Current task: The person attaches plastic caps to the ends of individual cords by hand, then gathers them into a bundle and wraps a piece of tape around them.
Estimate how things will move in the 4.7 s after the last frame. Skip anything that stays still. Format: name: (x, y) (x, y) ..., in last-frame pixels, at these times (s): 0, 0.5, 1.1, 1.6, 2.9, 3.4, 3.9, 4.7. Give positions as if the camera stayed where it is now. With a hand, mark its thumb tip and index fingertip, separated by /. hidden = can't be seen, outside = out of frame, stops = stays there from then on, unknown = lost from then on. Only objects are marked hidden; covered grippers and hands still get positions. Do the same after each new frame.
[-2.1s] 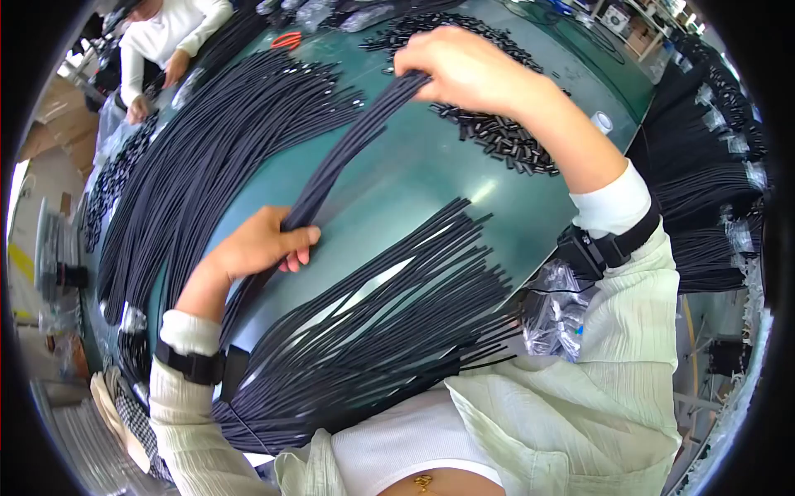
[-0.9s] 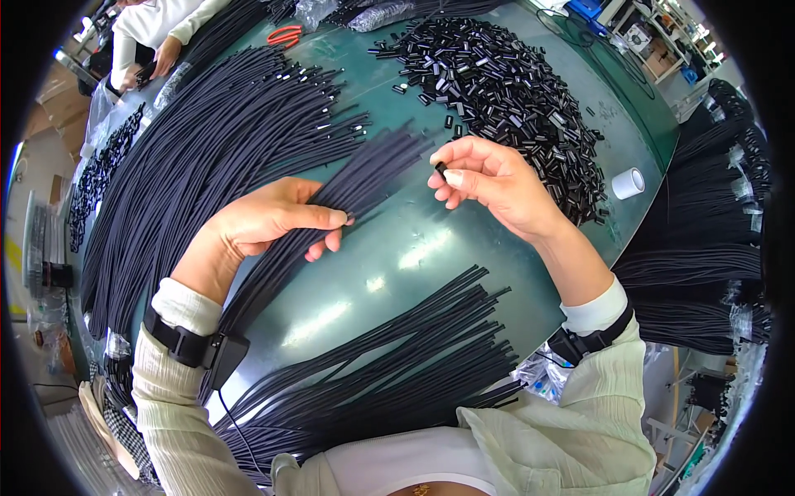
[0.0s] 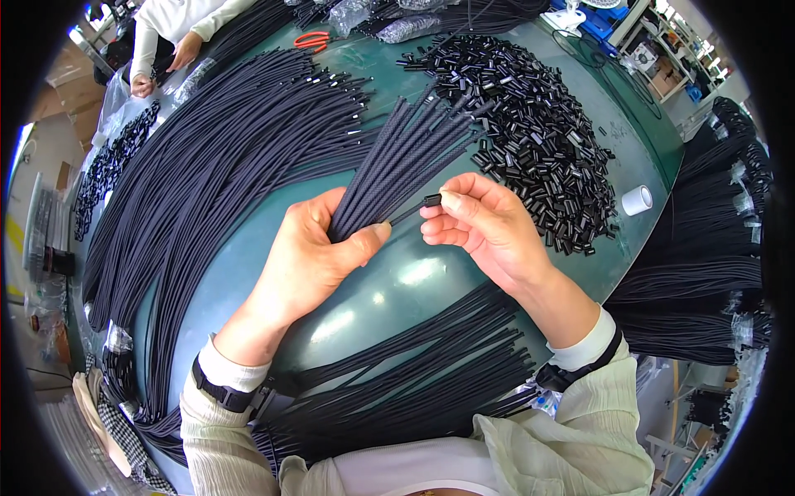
bundle of black cords: (355, 217) (359, 223) (366, 229) (375, 223) (349, 185) (352, 201) (335, 196) (332, 175)
black plastic cap: (432, 200) (432, 218) (429, 224) hidden (356, 299) stops
black plastic cap: hidden hidden hidden hidden (431, 174) (424, 206) (409, 244) (386, 303)
single black cord: (404, 215) (410, 232) (413, 231) (423, 237) (340, 320) stops
left hand: (387, 229)/(380, 229) (390, 240)/(382, 246) (396, 239)/(383, 241) (419, 238)/(409, 243) (389, 193)/(381, 203) (400, 219)/(387, 225) (374, 218)/(360, 224) (372, 177)/(369, 180)
right hand: (452, 194)/(440, 195) (450, 209)/(443, 203) (442, 220)/(436, 211) (421, 238)/(416, 234) (440, 181)/(430, 168) (436, 204)/(422, 193) (439, 225)/(435, 226) (436, 149)/(431, 142)

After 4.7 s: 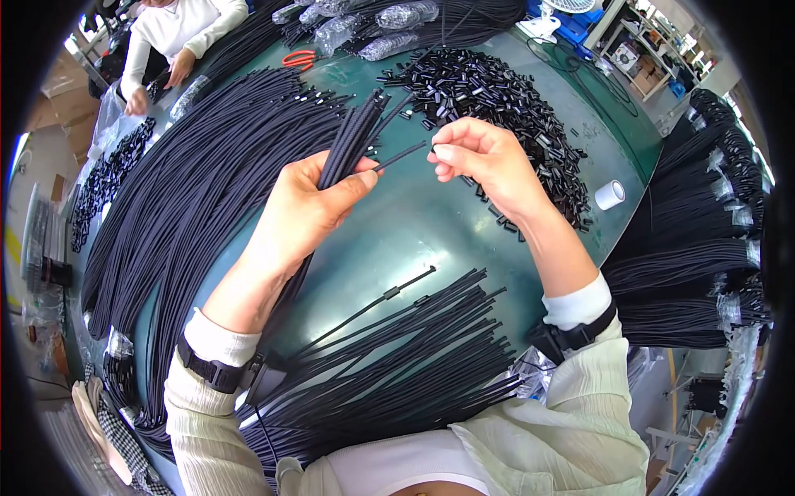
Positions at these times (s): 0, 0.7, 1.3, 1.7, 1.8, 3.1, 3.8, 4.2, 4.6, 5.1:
bundle of black cords: (335, 174) (335, 197) (307, 219) (288, 194) (287, 195) (299, 218) (298, 212) (296, 191) (293, 190) (305, 204)
black plastic cap: (434, 149) (429, 181) (338, 238) (370, 259) stops
black plastic cap: hidden hidden hidden hidden hidden (376, 217) (336, 220) (358, 248) stops
black plastic cap: hidden hidden hidden hidden hidden hidden hidden hidden (390, 128) (397, 163)
left hand: (376, 176)/(373, 179) (372, 198)/(368, 201) (340, 226)/(333, 242) (321, 194)/(315, 210) (323, 194)/(316, 209) (340, 226)/(335, 232) (326, 216)/(322, 227) (326, 188)/(323, 201) (331, 184)/(333, 197) (343, 198)/(344, 206)
right hand: (440, 149)/(435, 142) (444, 176)/(434, 165) (371, 231)/(366, 227) (438, 112)/(432, 103) (438, 109)/(433, 100) (383, 217)/(374, 206) (374, 199)/(368, 193) (428, 114)/(424, 105) (400, 123)/(391, 117) (410, 161)/(398, 153)

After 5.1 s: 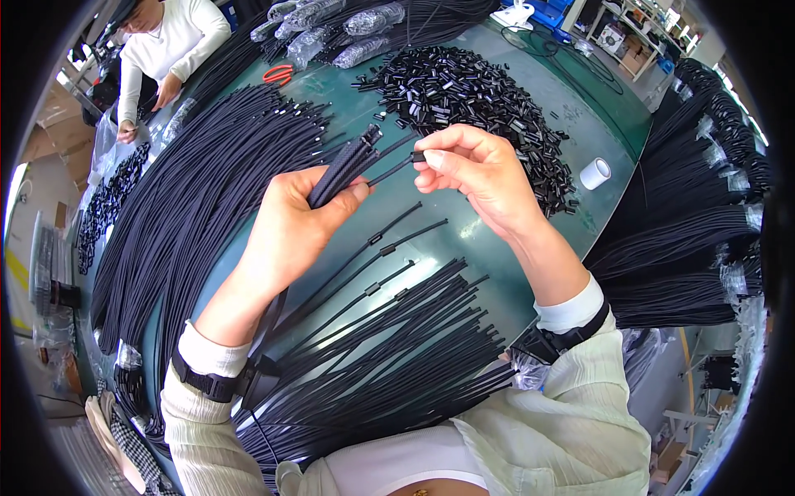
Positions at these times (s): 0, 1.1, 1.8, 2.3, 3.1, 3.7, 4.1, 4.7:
bundle of black cords: (327, 190) (348, 186) (348, 201) (352, 212) (327, 183) (323, 192) (327, 202) (323, 210)
black plastic cap: hidden hidden (448, 166) (450, 190) hidden hidden hidden hidden
black plastic cap: hidden hidden hidden hidden hidden (407, 163) (404, 180) (374, 201)
left hand: (364, 186)/(365, 195) (376, 190)/(372, 205) (388, 197)/(386, 209) (389, 214)/(389, 219) (351, 184)/(346, 198) (361, 193)/(354, 194) (367, 209)/(358, 211) (346, 214)/(343, 220)
right hand: (431, 155)/(420, 147) (501, 166)/(501, 156) (471, 160)/(462, 152) (464, 188)/(459, 179) (458, 134)/(465, 136) (418, 168)/(414, 162) (415, 183)/(410, 175) (408, 211)/(406, 208)

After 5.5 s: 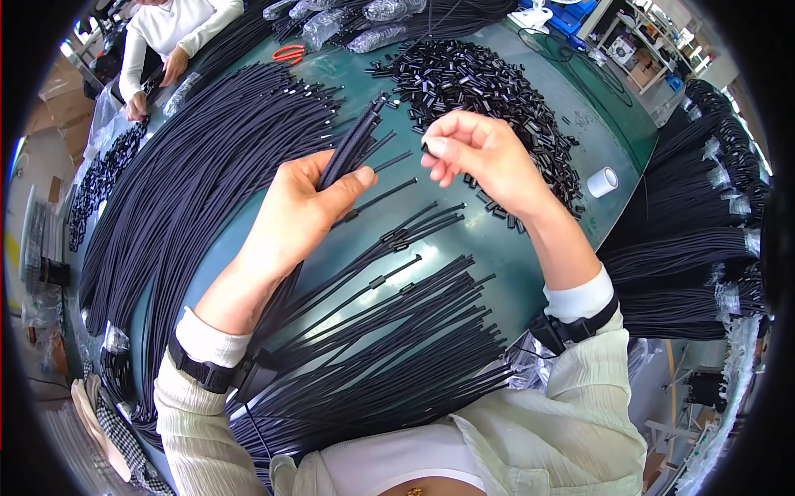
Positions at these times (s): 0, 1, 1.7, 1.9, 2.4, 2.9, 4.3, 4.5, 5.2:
bundle of black cords: (334, 174) (308, 175) (323, 170) (331, 175) (330, 178) (340, 187) (314, 168) (310, 165) (326, 182)
black plastic cap: (426, 148) (357, 219) hidden hidden hidden hidden hidden hidden hidden
black plastic cap: hidden hidden (415, 152) (418, 160) (437, 151) (420, 177) hidden hidden hidden
left hand: (378, 175)/(368, 186) (340, 178)/(338, 193) (363, 170)/(354, 182) (372, 177)/(360, 189) (369, 179)/(359, 190) (374, 191)/(364, 202) (341, 162)/(343, 179) (343, 159)/(344, 175) (361, 184)/(355, 196)
right hand: (432, 140)/(429, 144) (436, 167)/(439, 163) (423, 147)/(410, 147) (428, 155)/(414, 154) (444, 147)/(432, 145) (434, 172)/(425, 165) (399, 104)/(395, 97) (392, 109)/(389, 102) (415, 148)/(405, 140)

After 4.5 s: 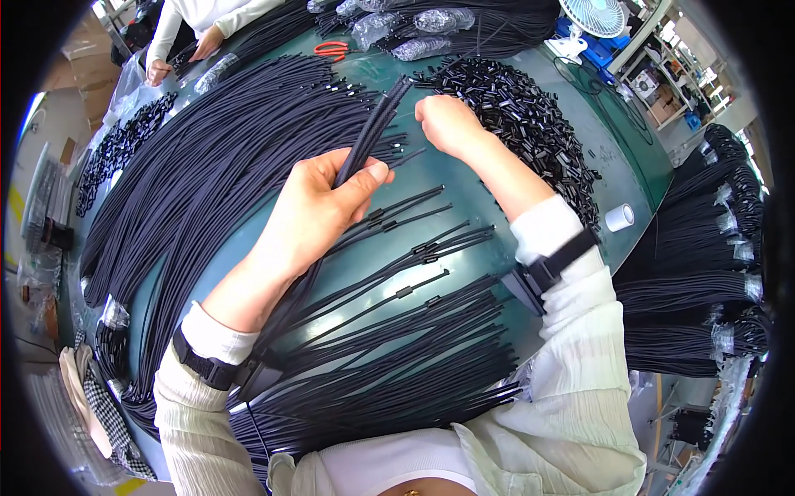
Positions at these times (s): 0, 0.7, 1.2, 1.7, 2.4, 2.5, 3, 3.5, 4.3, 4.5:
bundle of black cords: (350, 169) (365, 189) (382, 209) (358, 188) (369, 189) (372, 194) (371, 201) (373, 211) (348, 157) (351, 166)
black plastic cap: hidden (442, 167) (424, 214) hidden hidden hidden hidden hidden hidden hidden
black plastic cap: hidden hidden hidden hidden hidden hidden hidden hidden (428, 125) (445, 154)
left hand: (386, 168)/(382, 183) (401, 195)/(391, 206) (421, 216)/(412, 227) (392, 194)/(385, 207) (401, 192)/(394, 206) (406, 195)/(400, 208) (409, 210)/(401, 218) (407, 220)/(398, 228) (397, 161)/(388, 174) (400, 169)/(390, 180)
right hand: (424, 122)/(420, 115) (457, 167)/(447, 157) (440, 211)/(435, 206) (470, 182)/(471, 182) (451, 173)/(441, 162) (452, 176)/(444, 165) (449, 189)/(444, 182) (435, 220)/(418, 216) (435, 133)/(437, 132) (454, 162)/(453, 158)

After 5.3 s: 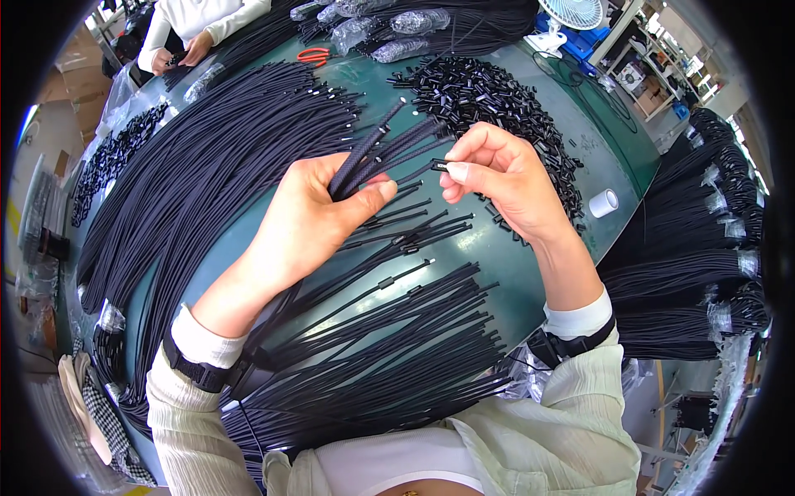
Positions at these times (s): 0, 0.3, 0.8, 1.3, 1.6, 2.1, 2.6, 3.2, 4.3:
bundle of black cords: (347, 181) (362, 196) (324, 181) (341, 154) (342, 149) (357, 167) (364, 185) (381, 198) (348, 162)
black plastic cap: (440, 165) (433, 200) hidden hidden hidden hidden hidden hidden hidden
black plastic cap: hidden hidden hidden hidden hidden (450, 159) (457, 188) hidden hidden
left hand: (391, 188)/(382, 196) (406, 200)/(402, 209) (364, 182)/(362, 190) (384, 152)/(380, 168) (378, 149)/(377, 166) (395, 176)/(388, 183) (405, 202)/(392, 211) (417, 199)/(411, 211) (383, 158)/(388, 175)
right hand: (455, 171)/(455, 163) (448, 190)/(439, 180) (437, 194)/(438, 202) (441, 104)/(439, 105) (427, 116)/(429, 113) (455, 152)/(447, 147) (458, 188)/(451, 184) (426, 173)/(418, 171) (446, 104)/(444, 102)

